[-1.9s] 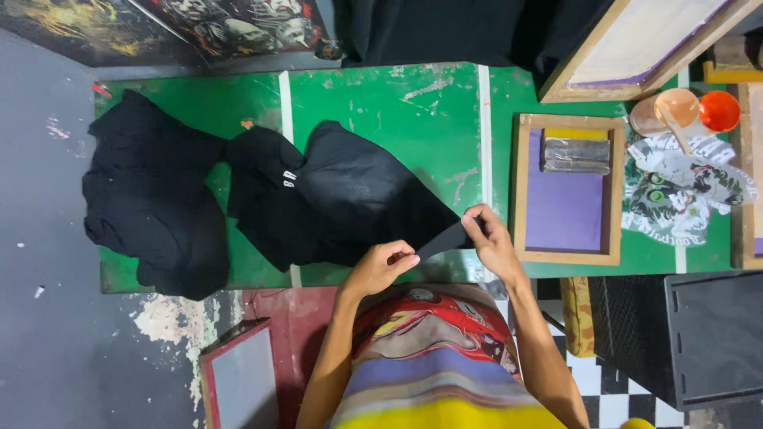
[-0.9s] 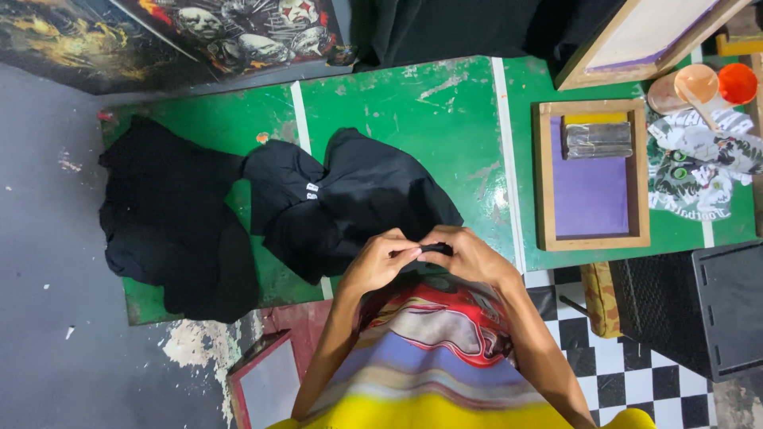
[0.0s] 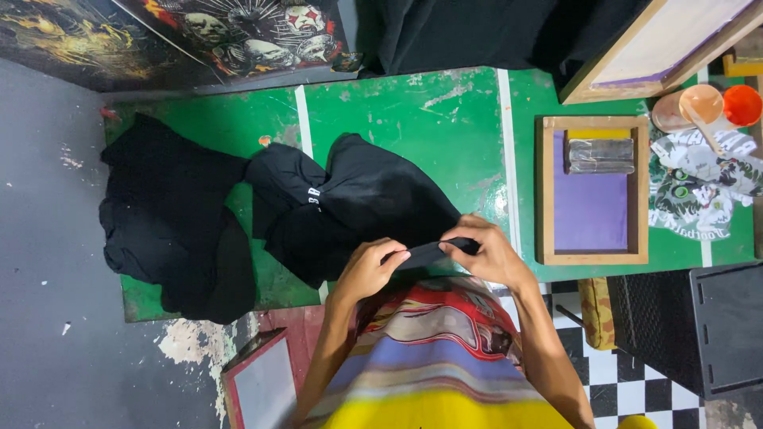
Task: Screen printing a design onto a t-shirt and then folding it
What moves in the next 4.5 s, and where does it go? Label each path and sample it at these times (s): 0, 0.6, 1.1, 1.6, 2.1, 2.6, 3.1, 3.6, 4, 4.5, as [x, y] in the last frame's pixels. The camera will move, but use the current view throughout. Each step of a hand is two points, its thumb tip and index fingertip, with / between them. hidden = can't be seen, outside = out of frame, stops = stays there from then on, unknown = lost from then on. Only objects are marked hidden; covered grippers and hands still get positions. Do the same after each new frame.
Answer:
black t-shirt with white lettering: [352, 212] [354, 209] [365, 205] [375, 204] [378, 202] [383, 205] [383, 206] [383, 203] [397, 195] [396, 190]
left hand: [408, 255]/[409, 255] [407, 261]/[407, 263] [425, 251]/[428, 252] [421, 261]/[424, 262] [414, 255]/[418, 255] [405, 263]/[406, 269] [413, 259]/[413, 251] [425, 247]/[425, 221] [402, 226]/[404, 219] [433, 237]/[439, 238]
right hand: [441, 254]/[437, 247] [435, 244]/[432, 245] [433, 260]/[426, 238] [441, 263]/[437, 260] [419, 260]/[414, 247] [432, 263]/[427, 259] [430, 264]/[422, 259] [432, 253]/[427, 248] [489, 196]/[486, 187] [446, 218]/[482, 209]

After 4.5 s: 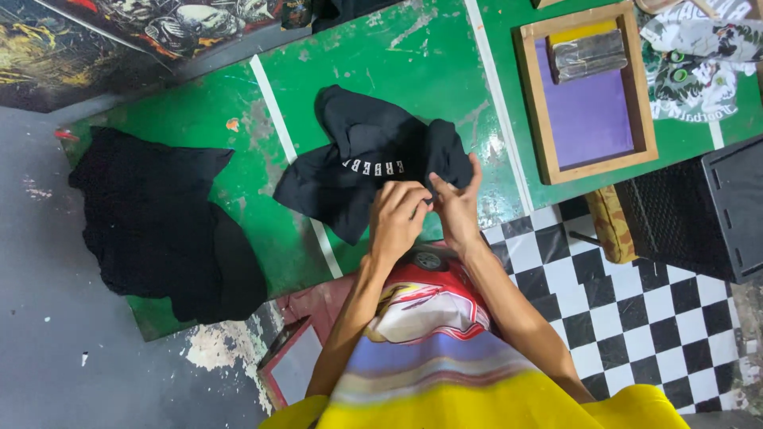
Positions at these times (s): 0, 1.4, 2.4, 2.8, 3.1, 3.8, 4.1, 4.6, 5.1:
black t-shirt with white lettering: [376, 157] [373, 163] [391, 170] [379, 166] [380, 169] [406, 137] [391, 161] [389, 161] [384, 161]
left hand: [422, 199]/[428, 198] [421, 179]/[411, 157] [380, 178]/[367, 165] [441, 195]/[423, 162] [428, 187]/[405, 161] [334, 158]/[329, 142] [350, 201]/[351, 189] [355, 205]/[349, 185] [385, 216]/[377, 187]
right hand: [434, 175]/[471, 158] [440, 164]/[437, 179] [457, 154]/[445, 159] [427, 180]/[418, 173] [421, 171]/[414, 174] [474, 125]/[480, 132] [459, 211]/[439, 209] [415, 167]/[430, 162] [377, 199]/[396, 196]

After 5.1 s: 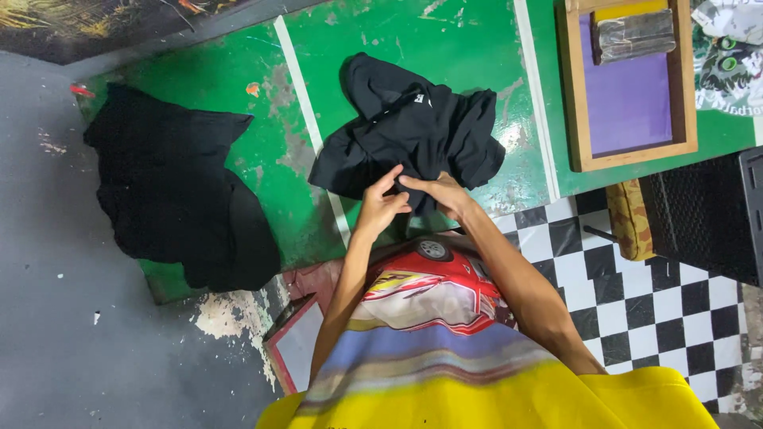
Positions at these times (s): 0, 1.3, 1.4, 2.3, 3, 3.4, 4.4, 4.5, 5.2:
black t-shirt with white lettering: [408, 137] [433, 188] [441, 195] [507, 254] [533, 265] [521, 252] [482, 220] [472, 221] [444, 131]
left hand: [404, 196]/[398, 164] [411, 209]/[408, 195] [419, 215]/[416, 203] [528, 276]/[517, 262] [530, 267]/[522, 237] [491, 247]/[494, 239] [378, 220]/[375, 209] [369, 214]/[365, 202] [351, 57]/[331, 33]
right hand: [398, 177]/[416, 176] [417, 225]/[449, 217] [425, 228]/[458, 212] [526, 271]/[517, 255] [540, 265]/[546, 261] [548, 254]/[541, 234] [573, 196]/[568, 183] [567, 194]/[563, 183] [544, 15]/outside

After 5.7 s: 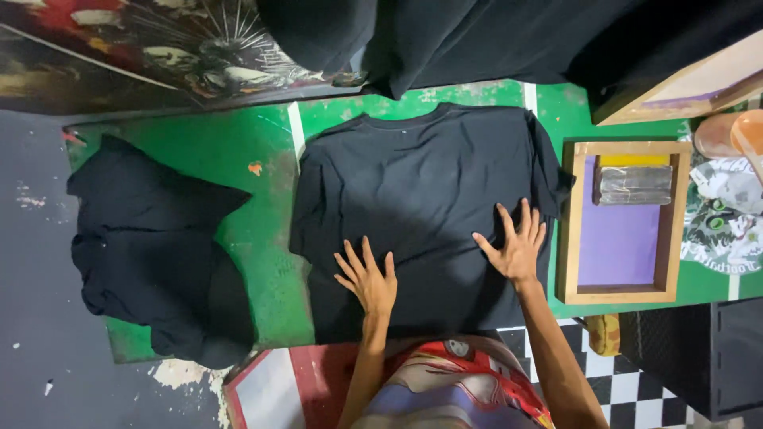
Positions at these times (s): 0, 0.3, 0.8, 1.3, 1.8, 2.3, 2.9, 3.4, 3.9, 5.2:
black t-shirt with white lettering: [426, 224] [424, 225] [419, 231] [430, 226] [431, 229] [437, 238] [438, 248] [444, 232] [435, 224] [436, 215]
left hand: [387, 256]/[364, 238] [372, 290]/[344, 283] [364, 273]/[336, 267] [355, 266]/[340, 272] [352, 267]/[343, 271] [365, 277]/[364, 278] [342, 278]/[331, 268] [397, 206]/[377, 175] [377, 258]/[367, 240] [464, 116]/[461, 100]
right hand: [475, 236]/[501, 205] [469, 296]/[502, 253] [418, 216]/[433, 202] [338, 142]/[337, 137] [335, 129]/[343, 131] [382, 129]/[375, 113] [409, 184]/[418, 167] [424, 211]/[458, 171] [471, 267]/[494, 247] [502, 298]/[509, 301]

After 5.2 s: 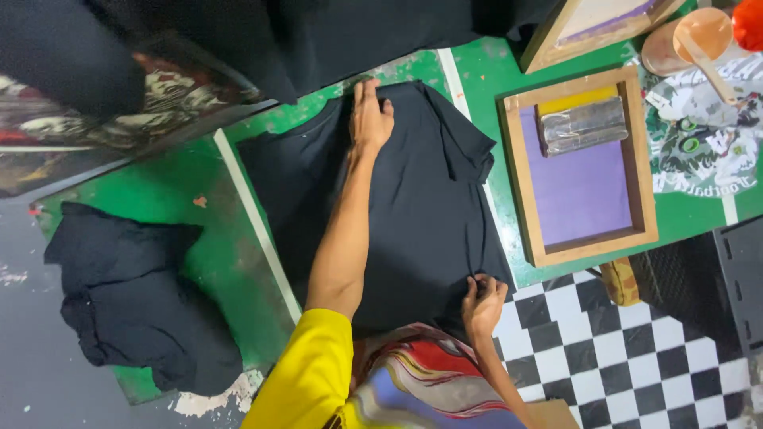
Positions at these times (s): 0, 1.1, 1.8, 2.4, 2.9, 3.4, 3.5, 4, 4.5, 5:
black t-shirt with white lettering: [381, 209] [368, 200] [369, 201] [376, 216] [373, 213] [380, 222] [374, 215] [370, 204] [374, 193] [371, 197]
left hand: [386, 101]/[379, 85] [320, 206]/[300, 191] [314, 301]/[315, 298] [327, 301]/[325, 292] [327, 277]/[308, 266] [329, 176]/[315, 156] [322, 167]/[308, 147] [349, 194]/[327, 170] [321, 278]/[316, 283] [313, 279]/[288, 275]
right hand: [470, 280]/[478, 281] [462, 274]/[483, 271] [457, 272]/[461, 271] [469, 268]/[464, 261] [448, 253]/[462, 238] [369, 156]/[378, 133] [368, 148]/[371, 116] [365, 187]/[362, 159] [467, 244]/[475, 248] [458, 249]/[475, 236]

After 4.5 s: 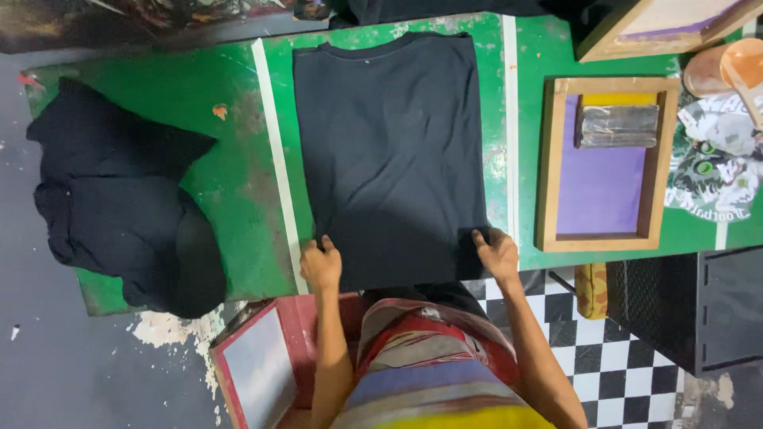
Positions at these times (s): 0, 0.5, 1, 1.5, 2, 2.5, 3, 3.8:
small wooden purple screen frame with squeegee: [607, 164] [607, 164] [607, 164] [607, 164] [607, 164] [606, 177] [592, 180] [383, 166]
left hand: [325, 238]/[317, 242] [321, 236]/[297, 227] [381, 143]/[371, 117] [440, 178]/[437, 166] [571, 191]/[560, 185] [583, 182]/[563, 172] [557, 183]/[543, 183] [332, 177]/[322, 178]
right hand: [477, 230]/[484, 236] [474, 231]/[493, 222] [392, 149]/[407, 115] [479, 164]/[483, 167] [644, 181]/[642, 184] [645, 193]/[659, 176] [635, 193]/[647, 179] [440, 178]/[451, 174]

